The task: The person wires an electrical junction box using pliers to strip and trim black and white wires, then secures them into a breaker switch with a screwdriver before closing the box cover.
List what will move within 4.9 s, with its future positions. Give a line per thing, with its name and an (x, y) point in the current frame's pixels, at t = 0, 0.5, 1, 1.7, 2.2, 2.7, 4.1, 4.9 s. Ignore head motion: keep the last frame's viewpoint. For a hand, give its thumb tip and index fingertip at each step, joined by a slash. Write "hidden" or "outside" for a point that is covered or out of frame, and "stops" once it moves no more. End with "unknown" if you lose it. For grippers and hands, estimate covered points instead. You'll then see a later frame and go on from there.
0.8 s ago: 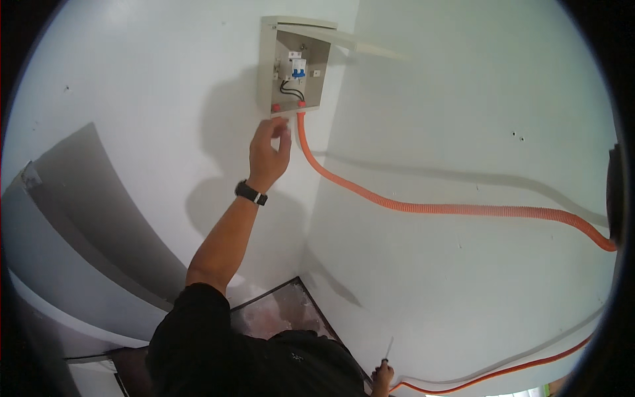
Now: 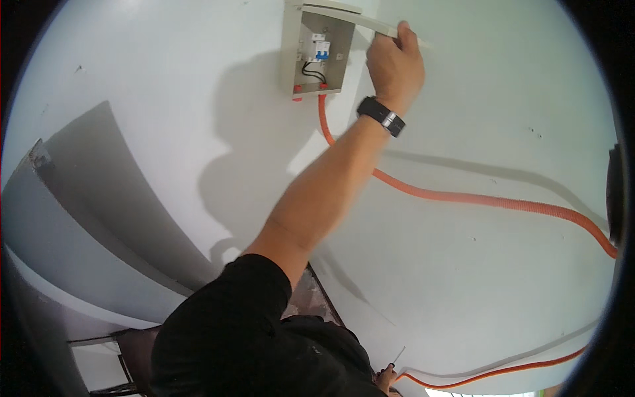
beige electrical box cover: (363, 21) (340, 57) (314, 57) hidden hidden hidden (306, 58) (291, 21)
blue and black screwdriver: (392, 365) (386, 342) (379, 355) (388, 356) (367, 319) (355, 311) (388, 332) (368, 341)
left hand: (404, 26)/(406, 58) (343, 98)/(340, 104) (309, 94)/(314, 106) (356, 312)/(349, 315) (387, 310)/(383, 315) (366, 312)/(364, 314) (285, 112)/(310, 91) (326, 60)/(335, 54)
right hand: (392, 363)/(389, 367) (384, 343)/(384, 346) (380, 353)/(376, 357) (389, 352)/(383, 351) (378, 390)/(380, 396) outside (382, 337)/(382, 335) (366, 340)/(368, 338)

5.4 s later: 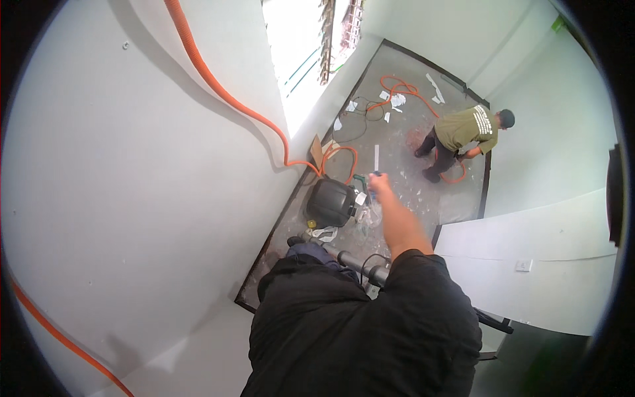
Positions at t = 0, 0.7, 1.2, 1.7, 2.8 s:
blue and black screwdriver: (377, 174) (419, 179) (429, 187) (434, 180) (396, 166)
loose orange corrugated conduit: (412, 93) (412, 93) (412, 93) (412, 93) (404, 154)
left hand: (120, 380)/(113, 376) (135, 376)/(128, 374) (146, 387)/(139, 384) (173, 336)/(166, 328) (254, 268)/(258, 266)
right hand: (371, 174)/(374, 176) (413, 177)/(411, 181) (423, 184)/(423, 188) (430, 173)/(429, 179) (399, 149)/(394, 156)

